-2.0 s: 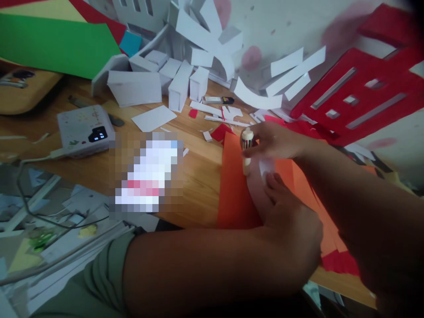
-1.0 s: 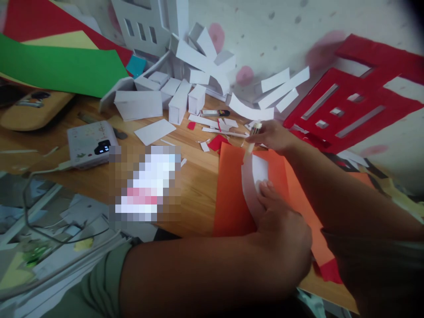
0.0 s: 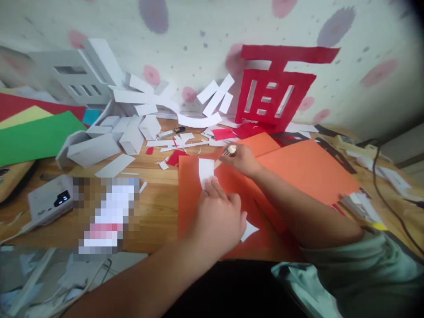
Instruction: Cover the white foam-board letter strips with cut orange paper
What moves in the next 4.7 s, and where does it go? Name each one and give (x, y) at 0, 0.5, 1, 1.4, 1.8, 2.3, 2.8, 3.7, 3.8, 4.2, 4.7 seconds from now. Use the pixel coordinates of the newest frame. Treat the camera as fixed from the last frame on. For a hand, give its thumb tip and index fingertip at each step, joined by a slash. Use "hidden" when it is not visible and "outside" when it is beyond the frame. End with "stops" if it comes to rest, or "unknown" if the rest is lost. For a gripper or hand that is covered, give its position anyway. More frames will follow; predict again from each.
cream multicolor pen: (227, 154) (229, 166) (267, 165) (308, 175) (293, 171) (289, 171) (289, 172) (235, 162) (234, 164) (229, 170) (237, 182)
curved white foam-board letter stroke: (209, 177) (210, 176) (212, 177) (212, 174) (213, 173) (213, 172) (213, 172) (228, 210) stops
left hand: (239, 211)/(224, 199) (236, 209)/(225, 198) (233, 206)/(224, 200) (231, 205)/(222, 200) (231, 204)/(221, 199) (230, 204)/(222, 199) (231, 204)/(221, 200) (237, 221)/(219, 196) (239, 226)/(218, 195) (242, 240)/(217, 198) (238, 232)/(220, 195)
right hand: (220, 157)/(224, 157) (223, 169)/(227, 170) (274, 163)/(268, 155) (349, 148)/(309, 168) (332, 145)/(295, 150) (307, 146)/(280, 147) (293, 156)/(278, 149) (229, 163)/(226, 167) (227, 166)/(224, 170) (222, 171)/(219, 172) (227, 188)/(227, 191)

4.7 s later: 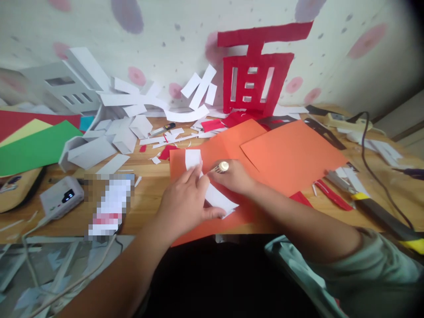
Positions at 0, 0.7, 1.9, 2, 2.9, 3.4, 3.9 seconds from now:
cream multicolor pen: (219, 168) (249, 189) (232, 255) (230, 256) (206, 262) (194, 228) (188, 215)
curved white foam-board letter stroke: (212, 193) (210, 192) (214, 194) (213, 194) (209, 197) (200, 190) (190, 165)
left hand: (222, 211)/(205, 181) (220, 208)/(205, 181) (223, 208)/(206, 181) (223, 209)/(206, 182) (197, 185)/(198, 192) (191, 189)/(197, 195) (186, 181)/(195, 184)
right hand: (209, 173)/(211, 177) (239, 196)/(237, 198) (227, 246)/(228, 240) (224, 248)/(227, 242) (205, 251)/(217, 250) (199, 231)/(208, 226) (193, 227)/(201, 218)

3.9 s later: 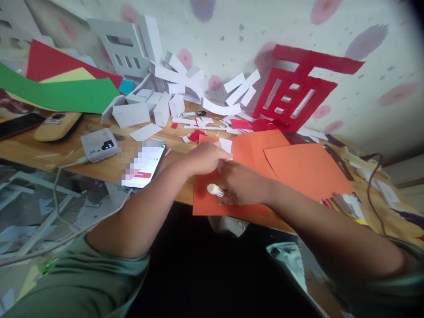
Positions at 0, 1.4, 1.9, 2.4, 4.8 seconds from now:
cream multicolor pen: (215, 190) (272, 123) (210, 151) (208, 158) (209, 132)
curved white foam-board letter stroke: (226, 148) (235, 179) (224, 167) (230, 180) (226, 165)
left hand: (219, 161)/(224, 167) (221, 168)/(229, 171) (239, 193)/(242, 184) (255, 203)/(249, 194) (251, 203)/(252, 187)
right hand: (219, 201)/(227, 195) (256, 130)/(259, 133) (211, 157)/(213, 151) (209, 169)/(213, 165) (207, 133)/(206, 128)

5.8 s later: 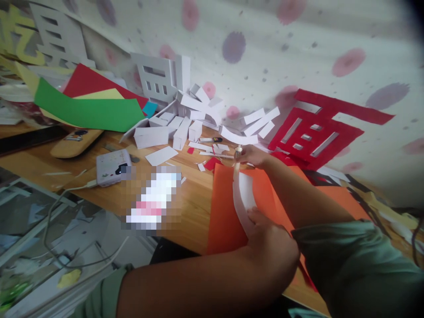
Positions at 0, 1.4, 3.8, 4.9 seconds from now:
cream multicolor pen: (237, 160) (269, 186) (349, 244) (287, 221)
curved white foam-board letter stroke: (245, 201) (262, 203) (189, 177) (196, 172)
left hand: (278, 256)/(275, 240) (261, 231)/(259, 229) (189, 166)/(194, 163) (241, 280)/(242, 258)
right hand: (233, 162)/(231, 157) (263, 186)/(267, 193) (355, 239)/(352, 239) (270, 222)/(276, 222)

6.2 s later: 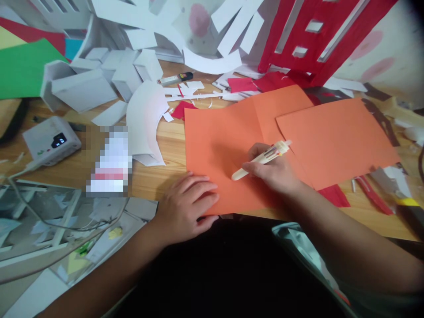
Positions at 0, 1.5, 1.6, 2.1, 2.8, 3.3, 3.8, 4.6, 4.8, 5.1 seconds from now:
cream multicolor pen: (262, 160) (279, 176) (280, 177) (285, 174) (325, 158) (319, 152) (271, 138) hidden hidden hidden
orange paper sheet with traced outline: (227, 157) (227, 157) (227, 157) (227, 157) (227, 157) (231, 144) (218, 162) (244, 199) (254, 177) (257, 155)
left hand: (214, 211)/(218, 200) (213, 210)/(217, 199) (214, 209)/(217, 198) (214, 210)/(219, 199) (210, 209)/(218, 198) (196, 192)/(204, 184) (182, 215)/(185, 203) (215, 233)/(232, 229) (221, 219)/(237, 217) (236, 223)/(237, 189)
right hand: (244, 165)/(255, 166) (260, 182)/(272, 183) (260, 182)/(272, 184) (265, 180)/(277, 182) (306, 157)/(303, 153) (320, 162)/(311, 142) (278, 150)/(265, 134) (311, 143)/(281, 139) (356, 160)/(303, 149) (315, 172)/(301, 173)

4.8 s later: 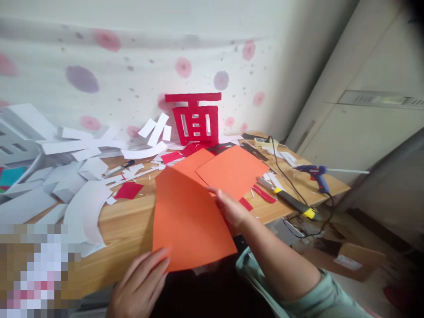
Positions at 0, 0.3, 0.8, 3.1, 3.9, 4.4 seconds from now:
orange paper sheet with traced outline: (189, 221) (191, 203) (159, 172) (125, 152) (134, 154) (128, 154)
plain orange paper sheet: (233, 171) (233, 171) (233, 171) (233, 171) (233, 171) (202, 163)
left hand: (159, 271)/(172, 262) (169, 268)/(161, 238) (151, 198)/(148, 193) (139, 171)/(134, 167) (142, 172)/(137, 168) (138, 171)/(134, 168)
right hand: (213, 190)/(205, 190) (212, 202)/(212, 204) (224, 189)/(224, 187) (209, 191)/(204, 176) (243, 181)/(229, 173) (218, 174)/(212, 172)

